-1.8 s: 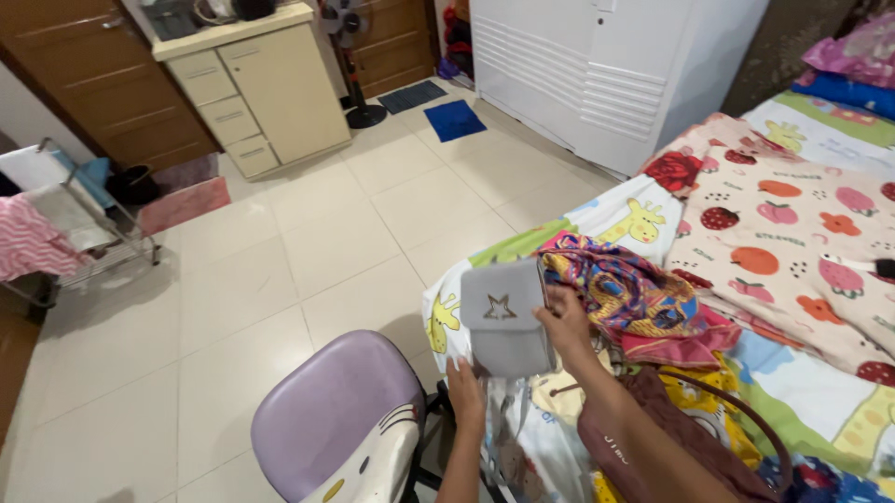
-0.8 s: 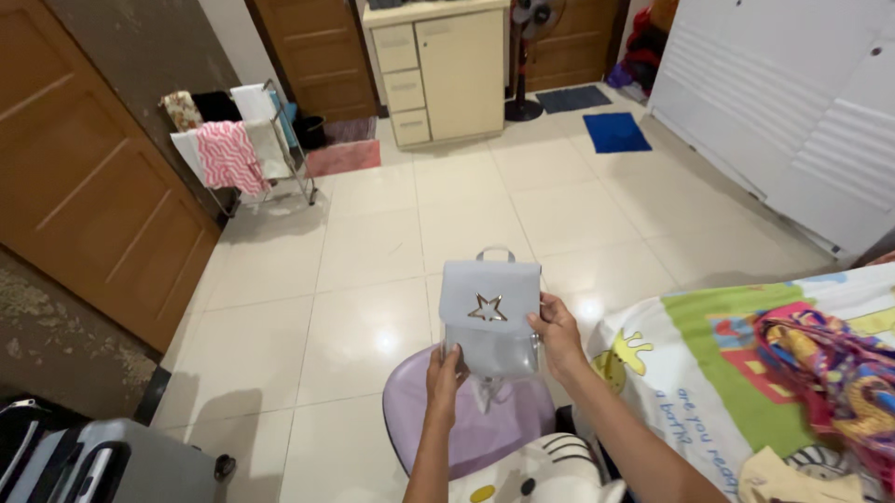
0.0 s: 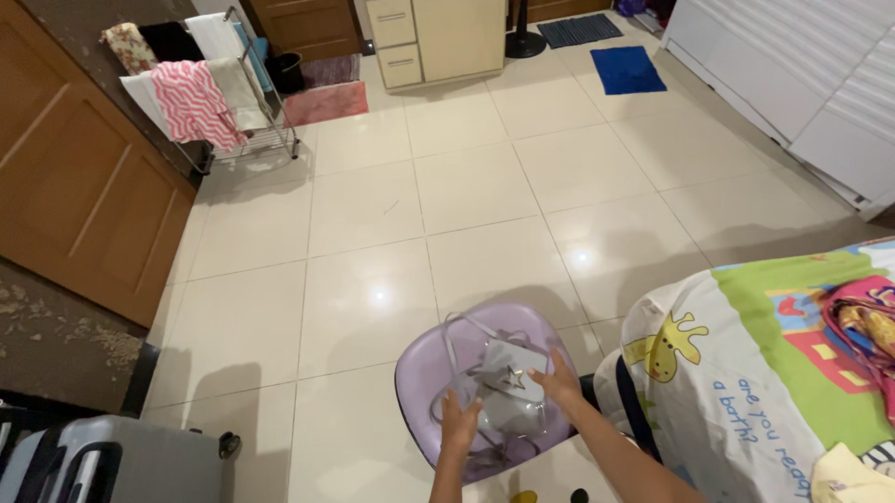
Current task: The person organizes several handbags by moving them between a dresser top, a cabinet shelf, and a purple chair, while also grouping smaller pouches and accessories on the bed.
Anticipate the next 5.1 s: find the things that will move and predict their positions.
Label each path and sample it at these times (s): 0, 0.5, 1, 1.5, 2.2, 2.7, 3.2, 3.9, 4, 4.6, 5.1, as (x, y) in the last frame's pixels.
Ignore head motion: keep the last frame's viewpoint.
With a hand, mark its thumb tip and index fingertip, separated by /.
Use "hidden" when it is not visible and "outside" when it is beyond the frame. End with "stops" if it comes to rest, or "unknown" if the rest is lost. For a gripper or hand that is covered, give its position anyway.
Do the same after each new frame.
gray mini backpack with star: (512, 387) (520, 404) (523, 391) (523, 391) (523, 391) (523, 391) (523, 391) (523, 391) (523, 391) (523, 391) hidden
maroon Jims Honey bag: outside outside outside outside outside outside (546, 394) (476, 391) (479, 389) (483, 439) (483, 439)
left hand: (483, 396)/(448, 383) (517, 401)/(481, 381) (643, 393)/(601, 356) outside/(856, 464) outside/(869, 464) (759, 386)/(706, 327) (501, 378)/(455, 348) (493, 422)/(455, 392) (497, 421)/(460, 390) (655, 417)/(615, 367) outside
right hand: (531, 372)/(554, 347) (541, 377)/(562, 351) (643, 389)/(660, 364) outside outside (874, 425)/outside (563, 355)/(572, 337) (529, 405)/(530, 370) (532, 405)/(534, 372) (661, 435)/(668, 394) outside

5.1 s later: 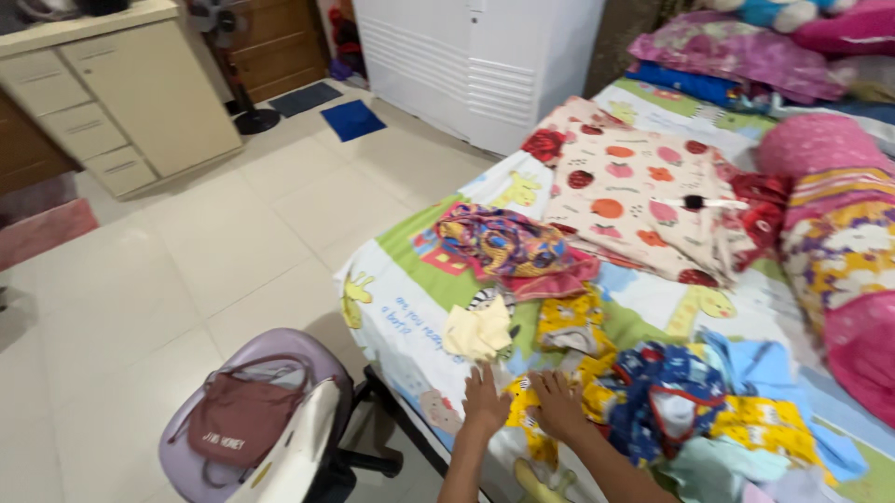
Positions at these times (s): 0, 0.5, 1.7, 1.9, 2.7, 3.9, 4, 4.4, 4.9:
left hand: (511, 395)/(484, 362) (574, 490)/(548, 443) outside outside outside outside outside outside outside
right hand: (528, 408)/(533, 370) (604, 489)/(606, 450) outside outside outside outside outside outside outside

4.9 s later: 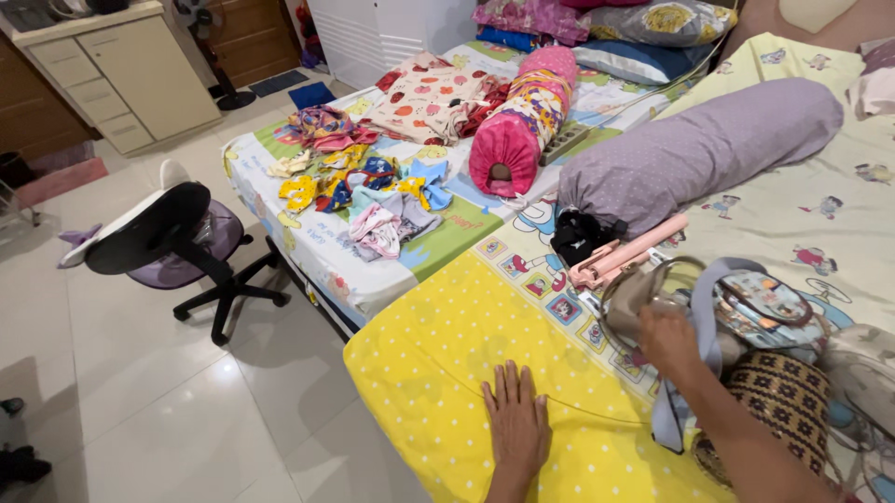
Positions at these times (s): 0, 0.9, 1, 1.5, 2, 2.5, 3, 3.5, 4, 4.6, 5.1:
taupe leather handbag: (654, 310) (498, 381) (498, 381) (498, 381) (498, 381) (498, 381) (498, 381) (477, 371) (482, 400) (455, 419) (459, 403)
woven cylindrical basket bag: (773, 412) (773, 412) (773, 412) (773, 412) (748, 435) (503, 276) (421, 290) (427, 298) stops
light blue printed crossbody bag: (766, 310) (766, 310) (766, 310) (766, 310) (766, 310) (766, 310) (766, 310) (766, 310) (766, 310) (516, 325) (537, 311)
beige patterned pouch bag: (864, 377) (864, 377) (864, 377) outside (878, 384) (695, 343) (599, 309) (625, 337) stops
left hand: (541, 397)/(521, 369) (483, 346)/(439, 315) (534, 348)/(498, 306) outside/(776, 438) (688, 451)/(696, 403) (479, 326)/(460, 267) (417, 309)/(392, 302) (435, 351)/(395, 350) (435, 386)/(415, 376) (405, 401)/(393, 388) (409, 365)/(388, 346)
right hand: (647, 330)/(647, 318) (575, 348)/(577, 317) (647, 322)/(665, 290) (816, 386)/(819, 332) (772, 344)/(766, 337) (610, 316)/(596, 303) (515, 288)/(513, 283) (492, 317)/(469, 289) (513, 294)/(511, 285) (536, 304)/(526, 285) (568, 297)/(561, 284)

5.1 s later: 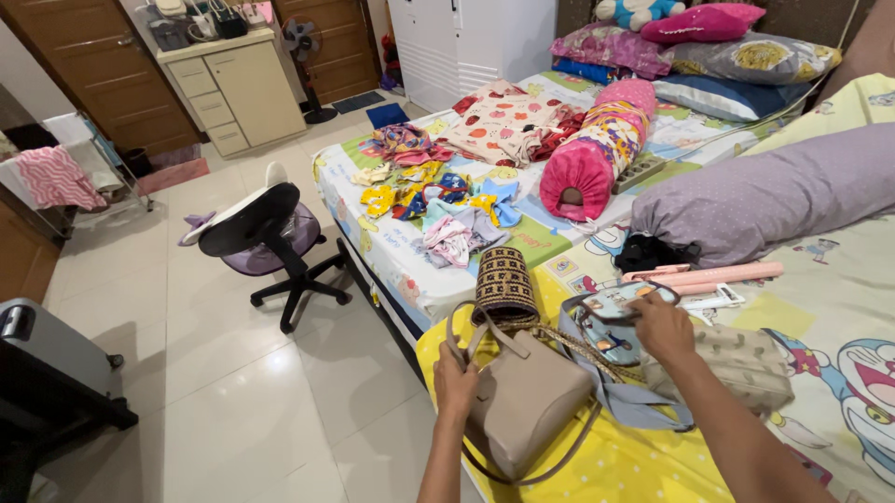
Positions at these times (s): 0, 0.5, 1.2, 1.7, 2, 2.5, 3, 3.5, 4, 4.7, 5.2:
taupe leather handbag: (524, 401) (525, 404) (536, 436) stops
light blue printed crossbody bag: (615, 319) (621, 296) (494, 204) (286, 385) (201, 426) (64, 462) (124, 488) outside outside outside outside
left hand: (474, 362)/(457, 342) (476, 355)/(438, 327) (490, 321)/(418, 267) (348, 351)/(281, 351) (288, 388)/(247, 387) (209, 402)/(199, 380) (230, 419)/(228, 390) (269, 432)/(272, 432) (277, 423)/(276, 419) (275, 418)/(272, 407) (260, 418)/(226, 387)
right hand: (637, 319)/(630, 306) (652, 250)/(645, 241) (561, 121)/(553, 111) (375, 236)/(364, 224) (307, 261)/(295, 252) (323, 364)/(304, 354) (326, 360)/(320, 316) (381, 400)/(356, 388) (414, 465)/(395, 471) (402, 474)/(394, 457) (381, 441)/(397, 413)

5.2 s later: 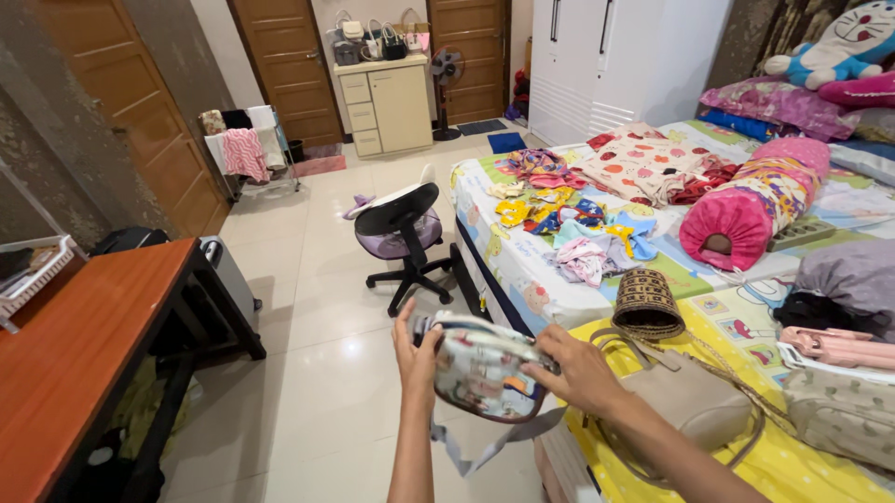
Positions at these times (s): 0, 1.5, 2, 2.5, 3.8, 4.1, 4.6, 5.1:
light blue printed crossbody bag: (487, 370) (482, 384) (488, 385) (489, 355) (591, 307) (599, 308) (618, 309) (639, 285)
left hand: (436, 331)/(415, 304) (465, 394)/(462, 357) (461, 392)/(462, 373) (448, 374)/(460, 338) (567, 299)/(573, 281) (575, 303)/(584, 285) (592, 310)/(585, 292) (622, 279)/(611, 272)
right hand: (529, 371)/(541, 356) (483, 375)/(476, 356) (483, 363)/(485, 353) (519, 322)/(524, 317) (602, 272)/(616, 267) (618, 273)/(635, 270) (667, 302)/(675, 302) (757, 368)/(766, 359)

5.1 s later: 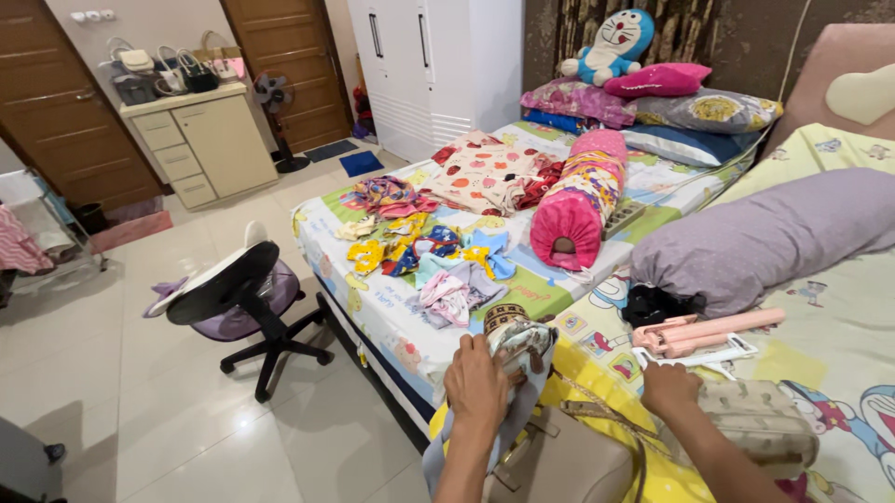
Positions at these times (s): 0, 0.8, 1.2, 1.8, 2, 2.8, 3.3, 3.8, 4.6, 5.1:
woven cylindrical basket bag: (505, 319) (521, 352) (509, 341) (423, 155) (383, 93) (249, 194) (215, 191) (158, 146) (211, 195) (237, 215)
light blue printed crossbody bag: (520, 356) (439, 369) (381, 377) (255, 364) (210, 366) (125, 294) (95, 255) (38, 195) (173, 224) (234, 260)
left hand: (501, 353)/(486, 347) (419, 355)/(403, 357) (353, 363)/(339, 365) (223, 351)/(212, 347) (176, 353)/(164, 356) (92, 285)/(77, 288) (63, 249)/(50, 251) (15, 188)/outside (155, 225)/(149, 222) (227, 270)/(223, 262)
right hand: (647, 386)/(651, 373) (550, 382)/(553, 340) (548, 325)/(542, 315) (499, 176)/(491, 162) (459, 141)/(442, 134) (293, 189)/(296, 196) (255, 187)/(257, 196) (199, 145)/(199, 154) (242, 207)/(242, 210) (264, 230)/(268, 231)

